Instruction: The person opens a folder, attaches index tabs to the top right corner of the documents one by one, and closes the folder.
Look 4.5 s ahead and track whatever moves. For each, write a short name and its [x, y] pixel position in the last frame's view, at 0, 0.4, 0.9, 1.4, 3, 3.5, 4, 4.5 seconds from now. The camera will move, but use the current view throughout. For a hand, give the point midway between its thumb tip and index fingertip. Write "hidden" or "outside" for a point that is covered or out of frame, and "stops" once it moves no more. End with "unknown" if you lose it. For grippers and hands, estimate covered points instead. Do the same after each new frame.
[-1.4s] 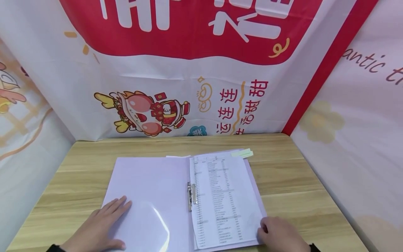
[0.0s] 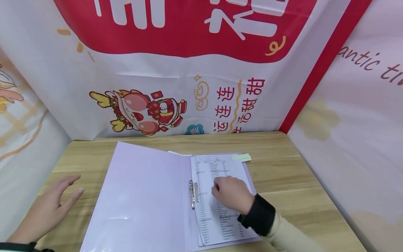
lavender folder with clipped documents: [183, 200] [183, 200] [183, 200] [183, 200] [178, 192] [175, 193] [195, 196] [204, 195]
left hand: [81, 183] [87, 203] [85, 205] [85, 206] [84, 179] [105, 160] [151, 154] [177, 172]
right hand: [210, 191] [193, 195] [190, 196] [190, 194] [190, 187] [186, 188] [189, 185] [228, 179]

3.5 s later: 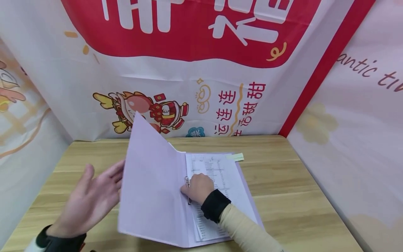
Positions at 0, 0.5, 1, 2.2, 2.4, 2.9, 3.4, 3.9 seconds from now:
lavender folder with clipped documents: [179, 193] [199, 196] [207, 196] [218, 194] stops
left hand: [110, 160] [155, 155] [180, 173] [196, 203] stops
right hand: [187, 190] [191, 187] [228, 181] [244, 187] [245, 189] stops

